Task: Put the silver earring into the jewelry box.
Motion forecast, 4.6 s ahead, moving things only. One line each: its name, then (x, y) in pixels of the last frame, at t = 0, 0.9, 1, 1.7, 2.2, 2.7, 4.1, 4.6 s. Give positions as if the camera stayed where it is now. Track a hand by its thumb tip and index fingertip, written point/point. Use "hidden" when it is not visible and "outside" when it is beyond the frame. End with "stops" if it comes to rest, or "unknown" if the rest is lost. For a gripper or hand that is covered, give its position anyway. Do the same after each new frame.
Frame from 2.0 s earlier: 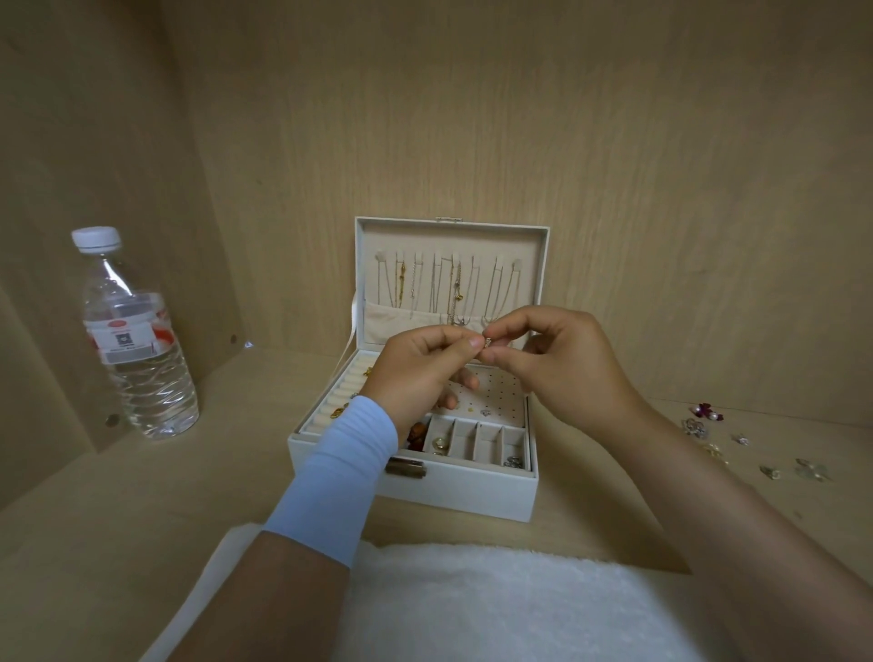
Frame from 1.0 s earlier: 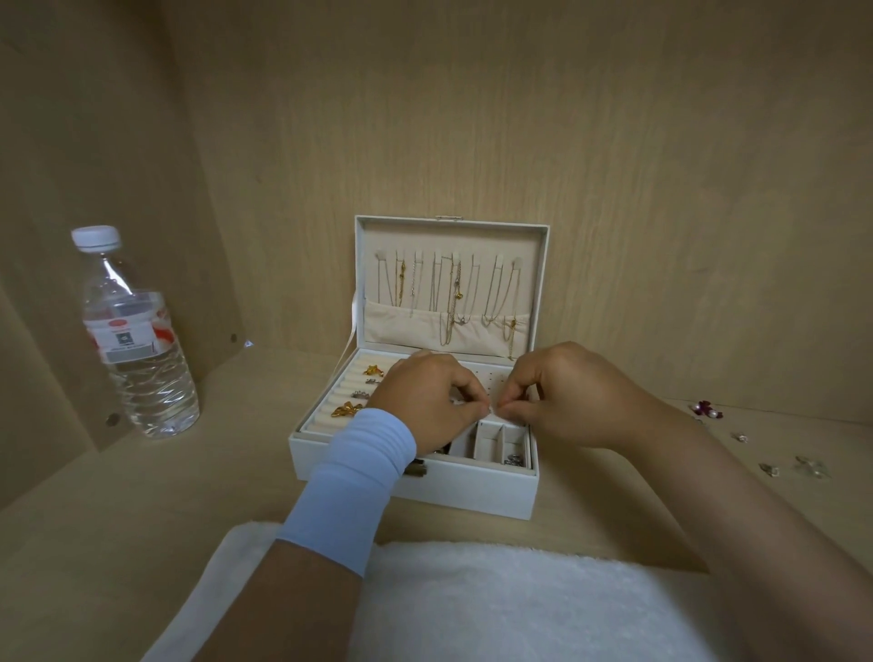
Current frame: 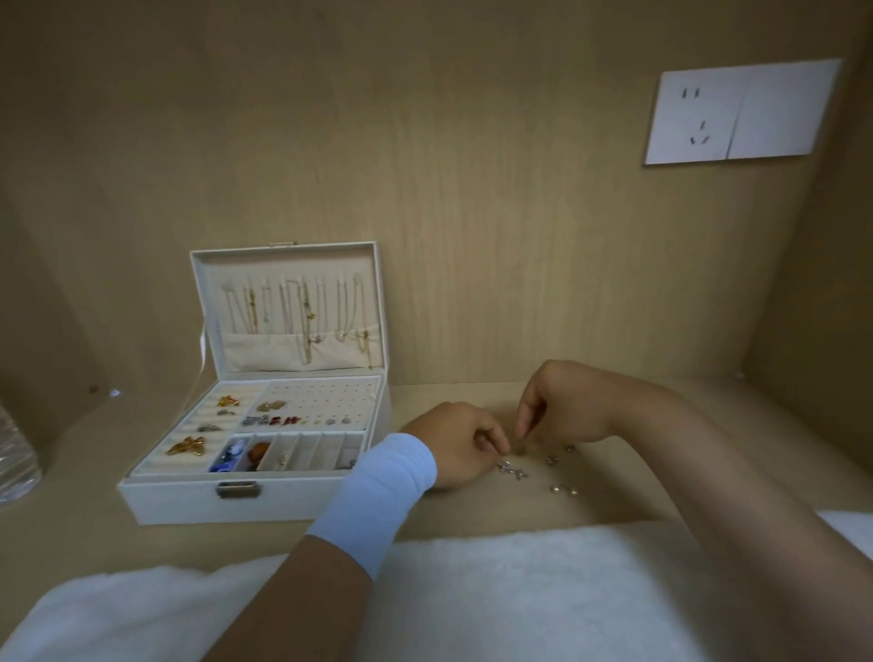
silver earring: hidden (471, 416) (458, 415) (312, 381) (310, 383) (429, 402) hidden hidden
silver earring: hidden hidden hidden hidden hidden hidden (551, 458) (560, 437)
silver crystal earring: hidden (482, 423) (468, 402) (317, 377) (324, 369) (434, 371) (489, 458) (489, 458)
left hand: (495, 451)/(512, 458) (466, 414)/(472, 413) (451, 409)/(459, 405) (306, 396)/(319, 375) (308, 393)/(316, 376) (427, 398)/(433, 399) (552, 449)/(557, 440) (557, 430)/(557, 437)
right hand: (529, 448)/(520, 446) (496, 423)/(481, 422) (480, 406)/(461, 398) (321, 393)/(316, 377) (337, 375)/(331, 368) (446, 369)/(438, 369) (543, 399)/(533, 403) (549, 391)/(543, 393)

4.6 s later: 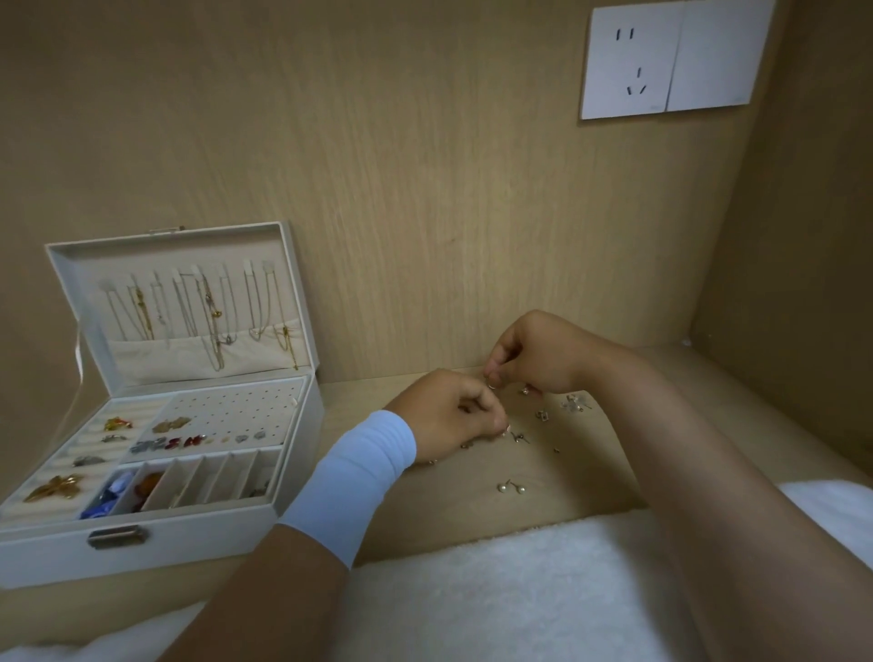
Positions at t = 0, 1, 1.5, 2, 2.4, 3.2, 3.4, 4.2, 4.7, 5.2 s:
silver earring: hidden (410, 412) (393, 406) (341, 377) (253, 362) (234, 348) (259, 374) (266, 420) (270, 424) (271, 429)
silver earring: (506, 430) hidden hidden hidden hidden hidden (227, 370) (242, 372) (248, 372) (250, 360)
silver crystal earring: (431, 463) (431, 463) (426, 467) (451, 455) stops
left hand: (503, 422)/(503, 430) (414, 403)/(412, 415) (391, 397)/(392, 405) (335, 361)/(339, 367) (252, 364)/(262, 384) (218, 344)/(231, 352) (214, 354)/(226, 349) (229, 364)/(236, 368) (233, 364)/(239, 369) (241, 360)/(254, 361)
right hand: (495, 379)/(489, 382) (464, 424)/(459, 415) (423, 474)/(413, 460) (387, 390)/(372, 384) (251, 359)/(249, 348) (236, 354)/(230, 339) (257, 379)/(250, 371) (263, 422)/(269, 416) (270, 426)/(268, 428) (226, 378)/(226, 355)

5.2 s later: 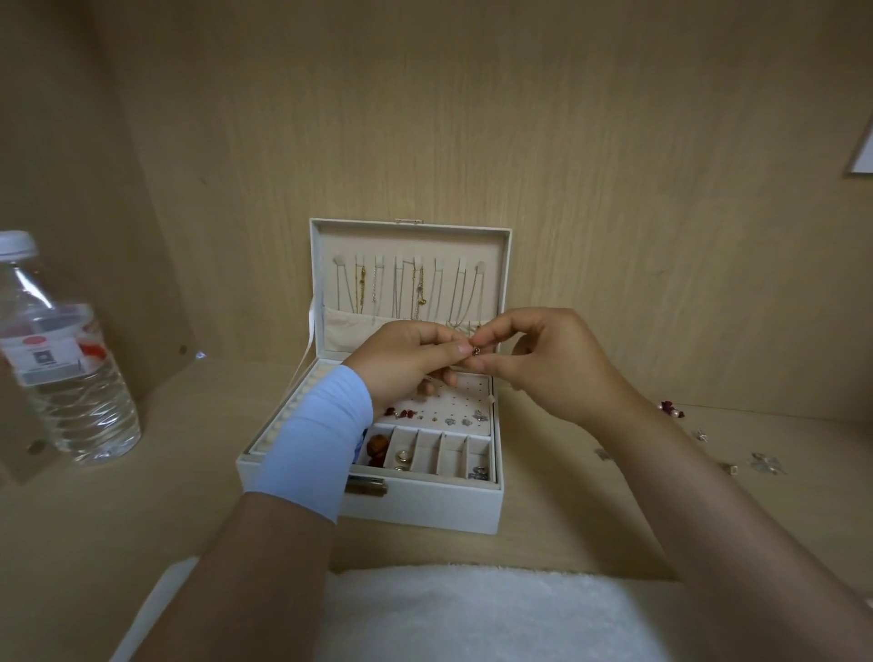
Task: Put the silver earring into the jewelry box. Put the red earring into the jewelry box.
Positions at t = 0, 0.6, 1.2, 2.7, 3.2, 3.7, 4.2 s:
silver earring: (475, 351) (479, 348) (474, 415) (482, 416) stops
red earring: (667, 407) (667, 407) (667, 407) (667, 407) (682, 414) (636, 371) (505, 340)
red earring: (678, 414) (678, 414) (678, 414) hidden (680, 406) (633, 363) (498, 344)
left hand: (467, 349)/(474, 352) (471, 349)/(482, 350) (466, 419)/(474, 414) (665, 396)/(669, 402) (673, 417)/(679, 415) (631, 372)/(632, 371) (496, 341)/(496, 348)
right hand: (467, 364)/(472, 344) (486, 347)/(480, 337) (477, 417)/(473, 414) (685, 415)/(669, 404) (692, 413)/(692, 418) (645, 371)/(645, 368) (504, 348)/(502, 335)

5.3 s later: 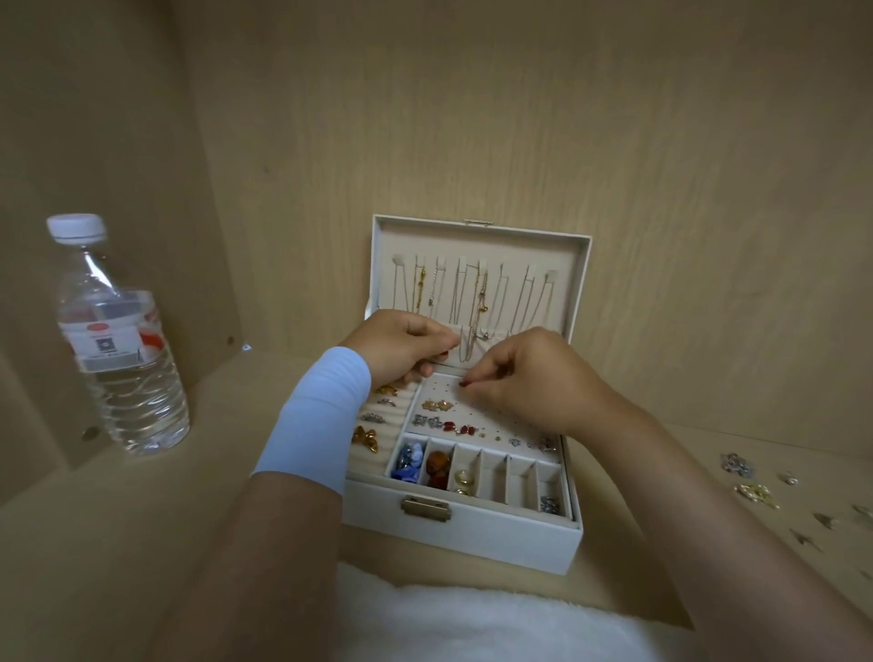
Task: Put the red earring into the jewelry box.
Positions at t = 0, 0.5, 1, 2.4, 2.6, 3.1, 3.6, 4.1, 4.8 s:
red earring: (464, 382) (459, 403) (458, 370) (436, 380) stops
red earring: (450, 348) (453, 354) (445, 343) (448, 359) (449, 370) (465, 334) (462, 307) (453, 373) (445, 381)
left hand: (454, 335)/(457, 341) (457, 336)/(459, 338) (445, 326)/(453, 329) (442, 361)/(454, 361) (450, 376)/(453, 372) (460, 338)/(459, 329) (460, 311)/(464, 313) (449, 374)/(451, 370) (438, 377)/(444, 374)
right hand: (462, 391)/(462, 385) (460, 408)/(453, 406) (463, 373)/(455, 375) (453, 360)/(455, 361) (451, 370)/(454, 368) (464, 323)/(462, 343) (467, 318)/(462, 305) (452, 377)/(449, 369) (452, 380)/(441, 375)

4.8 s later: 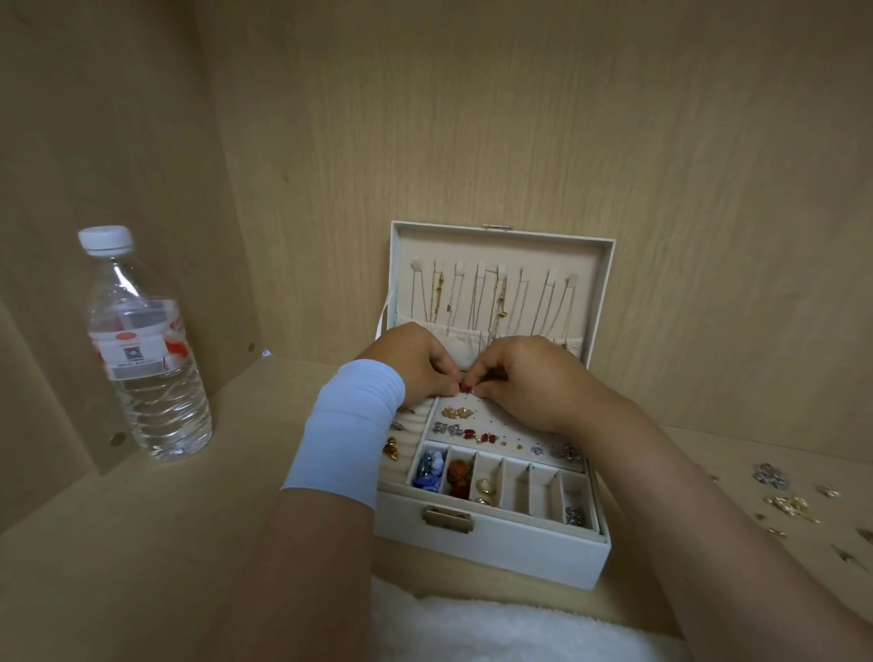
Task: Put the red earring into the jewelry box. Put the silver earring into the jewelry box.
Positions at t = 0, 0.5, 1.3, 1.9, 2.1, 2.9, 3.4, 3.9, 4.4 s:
silver crystal earring: hidden hidden (754, 546) (754, 546) (754, 546) (754, 546) (749, 541) (752, 480) (749, 433)
silver crystal earring: (831, 493) (831, 493) (831, 493) (816, 480) (810, 449) (766, 449) (726, 472) (723, 471) (733, 456)
left hand: (457, 384)/(462, 380) (468, 347)/(482, 352) (809, 464)/(841, 482) (817, 478)/(835, 470) (825, 480)/(828, 448) (770, 453)/(777, 447) (733, 469)/(741, 465) (723, 489)/(726, 458) (743, 487)/(737, 451)
right hand: (471, 386)/(460, 382) (494, 366)/(477, 363) outside/(859, 468) (831, 479)/(832, 484) (812, 467)/(816, 450) (778, 460)/(781, 460) (761, 546)/(749, 534) (777, 507)/(772, 470) (758, 451)/(754, 428)

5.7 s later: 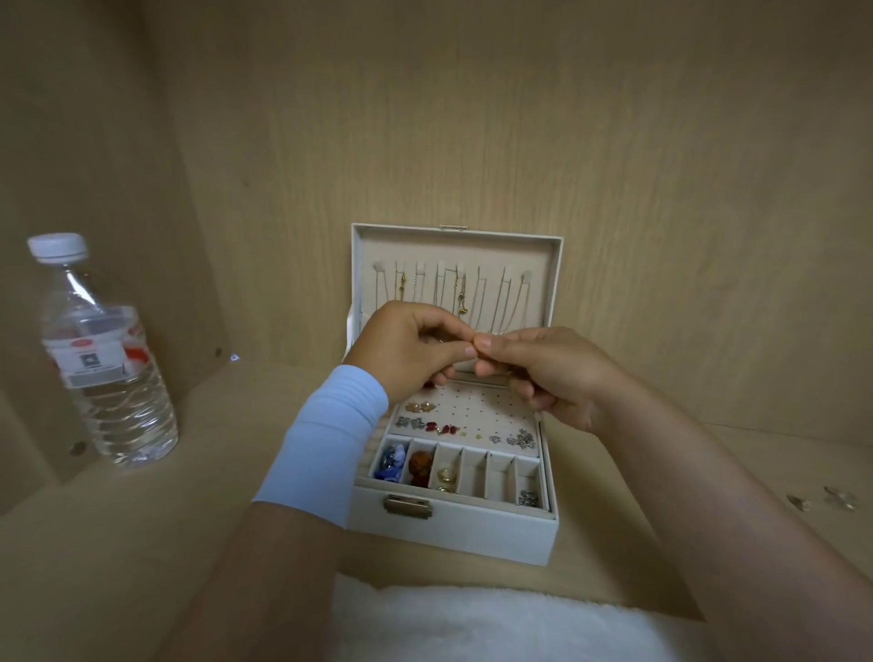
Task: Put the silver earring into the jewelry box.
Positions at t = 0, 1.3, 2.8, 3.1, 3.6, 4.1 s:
silver crystal earring: (476, 343) (442, 401) hidden (453, 409) (453, 409) hidden
silver crystal earring: hidden (421, 350) (470, 377) (469, 339) (471, 364) (460, 408)
left hand: (470, 351)/(475, 341) (420, 340)/(424, 346) (461, 404)/(463, 403) (465, 343)/(475, 333) (465, 362)/(474, 348) (458, 407)/(460, 404)
right hand: (475, 343)/(472, 355) (448, 406)/(444, 399) (474, 385)/(464, 380) (474, 345)/(472, 331) (466, 366)/(470, 364) (461, 413)/(463, 408)

